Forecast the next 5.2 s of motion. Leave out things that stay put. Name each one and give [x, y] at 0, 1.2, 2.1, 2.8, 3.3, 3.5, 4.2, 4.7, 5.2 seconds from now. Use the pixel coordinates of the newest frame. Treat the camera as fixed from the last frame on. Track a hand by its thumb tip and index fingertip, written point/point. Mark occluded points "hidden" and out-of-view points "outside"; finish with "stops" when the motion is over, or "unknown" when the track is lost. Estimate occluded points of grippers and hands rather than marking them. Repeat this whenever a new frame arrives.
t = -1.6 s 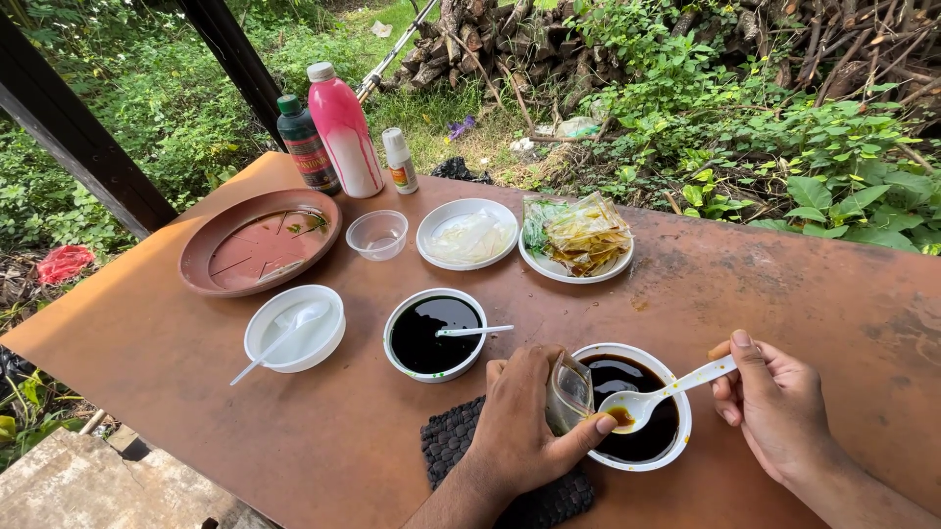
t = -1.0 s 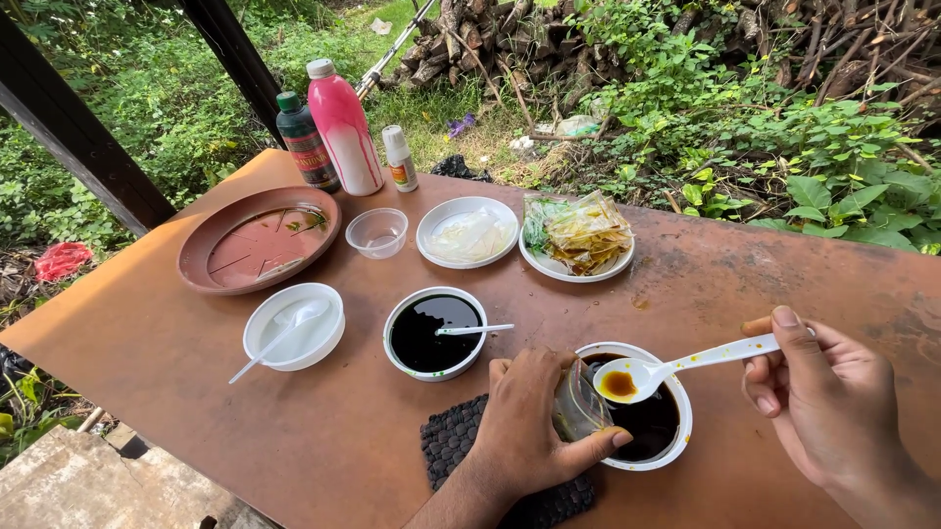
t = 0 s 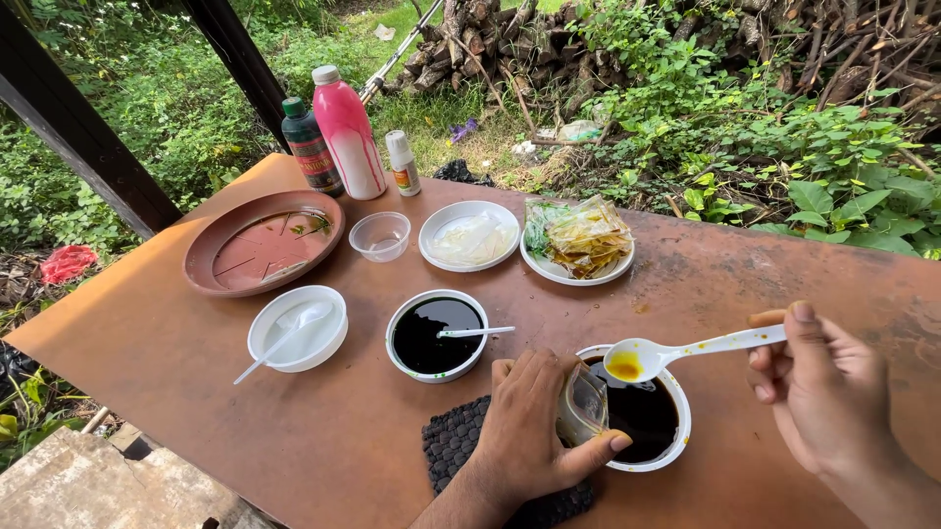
white plastic spoon with yellow stains: [691, 350] [659, 383] [669, 384] [692, 373] [669, 437] [703, 367] [673, 380] [663, 385] [673, 389]
small clear plastic pouch: [582, 404] [567, 391] [569, 398] [585, 416] [590, 417] [567, 397] [542, 376] [559, 387] [563, 388]
left hand: [623, 439]/[582, 379] [606, 412]/[567, 366] [610, 424]/[572, 371] [630, 448]/[584, 385] [640, 460]/[586, 386] [602, 418]/[572, 377] [563, 387]/[554, 357] [594, 407]/[563, 373] [599, 410]/[565, 373]
right hand: [797, 306]/[756, 325] [736, 332]/[702, 359] [743, 328]/[716, 360] [777, 319]/[742, 345] [722, 416]/[702, 409] [805, 330]/[763, 340] [745, 336]/[714, 359] [740, 341]/[708, 365] [736, 340]/[711, 369]

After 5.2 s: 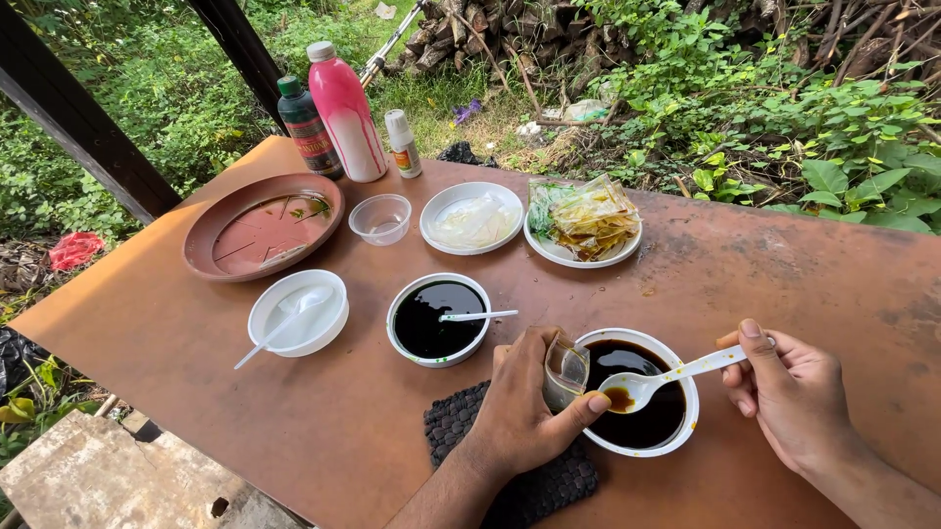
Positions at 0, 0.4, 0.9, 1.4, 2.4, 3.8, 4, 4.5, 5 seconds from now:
white plastic spoon with yellow stains: [679, 373] [697, 349] [707, 359] [705, 366] [665, 369] [693, 349] [700, 363] [704, 345] [674, 367]
small clear plastic pouch: [566, 373] [576, 380] [595, 394] [590, 397] [557, 368] [590, 392] [594, 397] [573, 379] [544, 361]
left hand: [603, 395]/[568, 358] [618, 407]/[575, 356] [638, 430]/[586, 361] [635, 432]/[582, 365] [595, 386]/[562, 357] [637, 426]/[582, 362] [645, 431]/[585, 368] [617, 401]/[565, 358] [579, 368]/[546, 348]
right hand: [746, 323]/[719, 352] [784, 300]/[755, 324] [799, 312]/[760, 333] [806, 322]/[764, 339] [749, 328]/[714, 349] [793, 294]/[754, 321] [789, 312]/[750, 334] [830, 297]/[781, 321] [748, 319]/[714, 345]

